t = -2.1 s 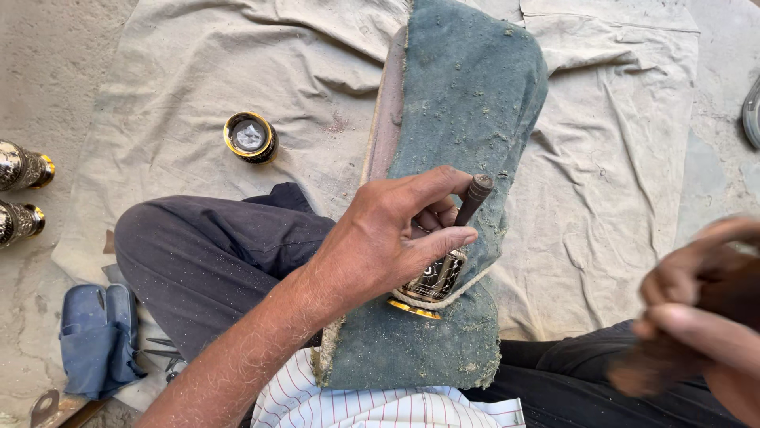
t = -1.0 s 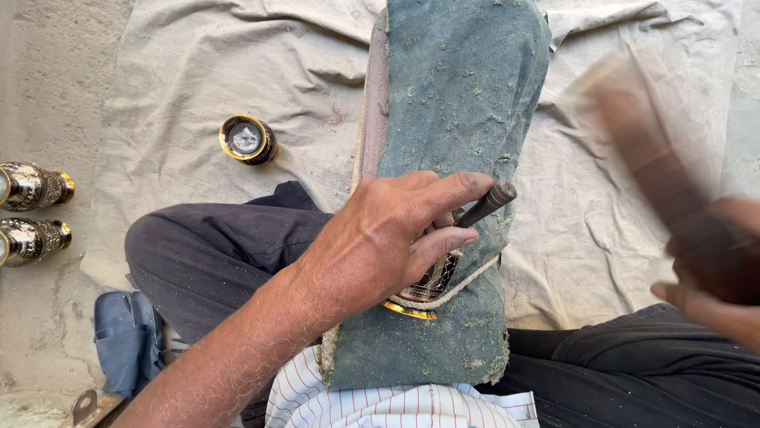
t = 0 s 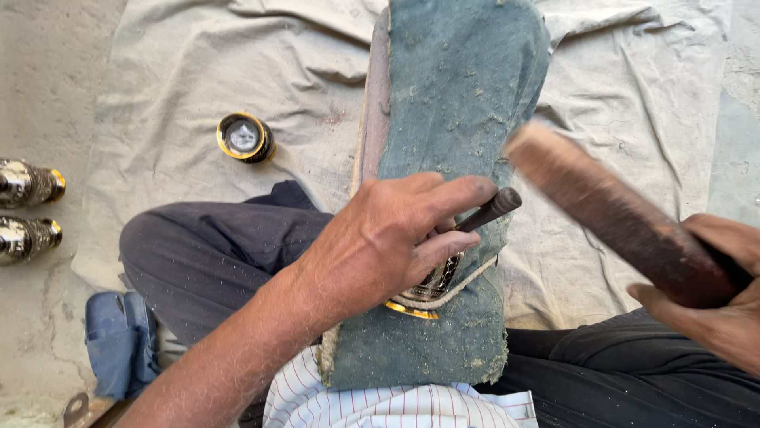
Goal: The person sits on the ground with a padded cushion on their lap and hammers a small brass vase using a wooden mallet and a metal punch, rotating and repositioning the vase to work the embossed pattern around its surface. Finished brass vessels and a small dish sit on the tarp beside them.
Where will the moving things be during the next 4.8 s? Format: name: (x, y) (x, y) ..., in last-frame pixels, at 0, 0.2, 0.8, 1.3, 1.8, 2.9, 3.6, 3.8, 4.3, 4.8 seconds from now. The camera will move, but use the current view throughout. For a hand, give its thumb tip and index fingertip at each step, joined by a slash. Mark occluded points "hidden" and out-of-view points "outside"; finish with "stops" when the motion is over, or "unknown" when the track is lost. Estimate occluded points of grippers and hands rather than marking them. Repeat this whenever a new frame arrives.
dark wooden mallet stick: (635, 228) (671, 212) (664, 215) (682, 228) (708, 184) (667, 101) (721, 55) (686, 126) (682, 130) (699, 131)
metal punch: (484, 214) (485, 211) (485, 212) (491, 217) (434, 195) (441, 194) (442, 192) (447, 195) (453, 198) (463, 202)
left hand: (477, 244)/(491, 189) (476, 244)/(490, 188) (477, 247)/(491, 187) (480, 249)/(505, 190) (445, 229)/(435, 177) (456, 225)/(435, 173) (457, 227)/(438, 168) (462, 232)/(445, 172) (461, 237)/(453, 175) (464, 242)/(469, 181)
right hand: (642, 292)/(666, 275) (644, 300)/(665, 271) (651, 291)/(685, 270) (651, 306)/(677, 280) (642, 273)/(669, 242) (723, 184)/(724, 136) (727, 205)/(737, 168) (735, 209)/(747, 175) (615, 192)/(628, 152) (650, 209)/(672, 179)

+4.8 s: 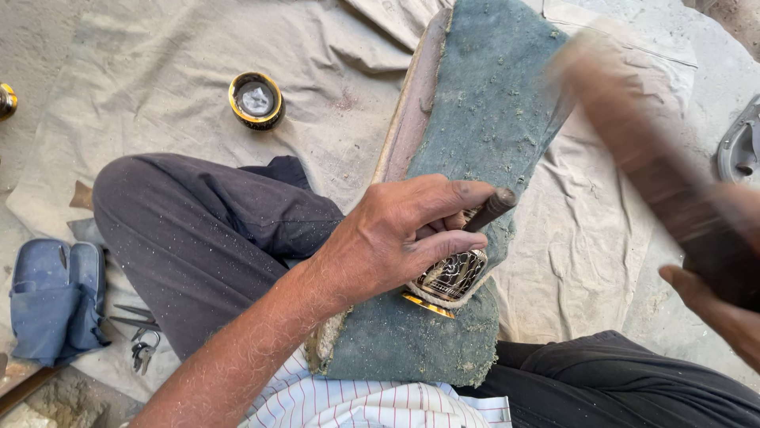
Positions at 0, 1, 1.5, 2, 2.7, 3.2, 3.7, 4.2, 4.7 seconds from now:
dark wooden mallet stick: (671, 190) outside outside (721, 292) (723, 259) outside outside (555, 259) (506, 262)
metal punch: (486, 214) (502, 222) (503, 225) (502, 225) (499, 224) (498, 221) (491, 219) (406, 198) (413, 220)
left hand: (479, 251)/(495, 196) (485, 261)/(512, 204) (485, 260)/(515, 206) (486, 260)/(515, 206) (485, 259)/(516, 205) (482, 257)/(508, 202) (475, 255)/(501, 206) (407, 237)/(411, 189) (413, 254)/(413, 207)
right hand: (621, 249)/(641, 226) (679, 314)/(709, 317) (702, 317)/(736, 334) (697, 326)/(731, 340) (691, 317)/(723, 327) (699, 311)/(734, 329) (710, 305)/(746, 307) (522, 321)/(523, 278) (489, 316)/(480, 267)

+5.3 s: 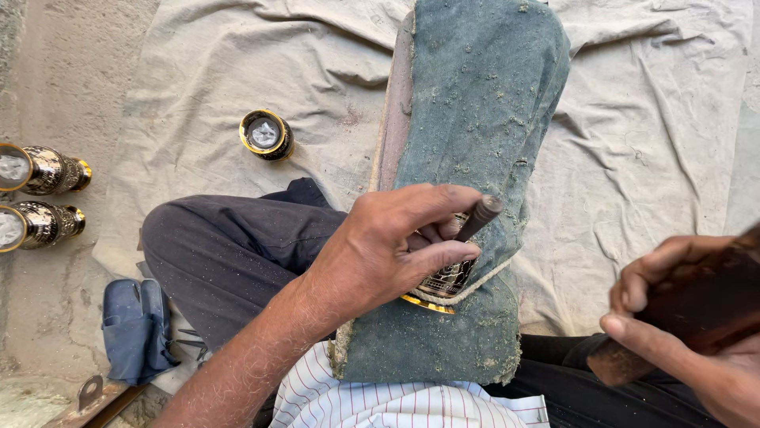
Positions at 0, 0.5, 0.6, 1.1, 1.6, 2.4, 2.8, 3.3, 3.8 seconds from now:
dark wooden mallet stick: (707, 303) (744, 210) (697, 254) (694, 248) outside (702, 260) (696, 261) outside (726, 248)
metal punch: (476, 220) (496, 239) (495, 239) (498, 235) (500, 232) (504, 239) stops
left hand: (474, 261)/(484, 203) (481, 269)/(505, 215) (479, 270)/(503, 217) (482, 267)/(508, 212) (484, 270)/(513, 212) (487, 271)/(514, 214) (488, 271)/(517, 212) (489, 268)/(521, 209) (489, 273)/(518, 216)
right hand: (620, 319)/(641, 286) (694, 282)/(682, 298) (694, 283)/(687, 320) (678, 268)/(665, 286) (716, 282)/(689, 280) (749, 285)/(717, 276) (716, 295)/(712, 265) (724, 289)/(744, 292) (729, 298)/(747, 291)

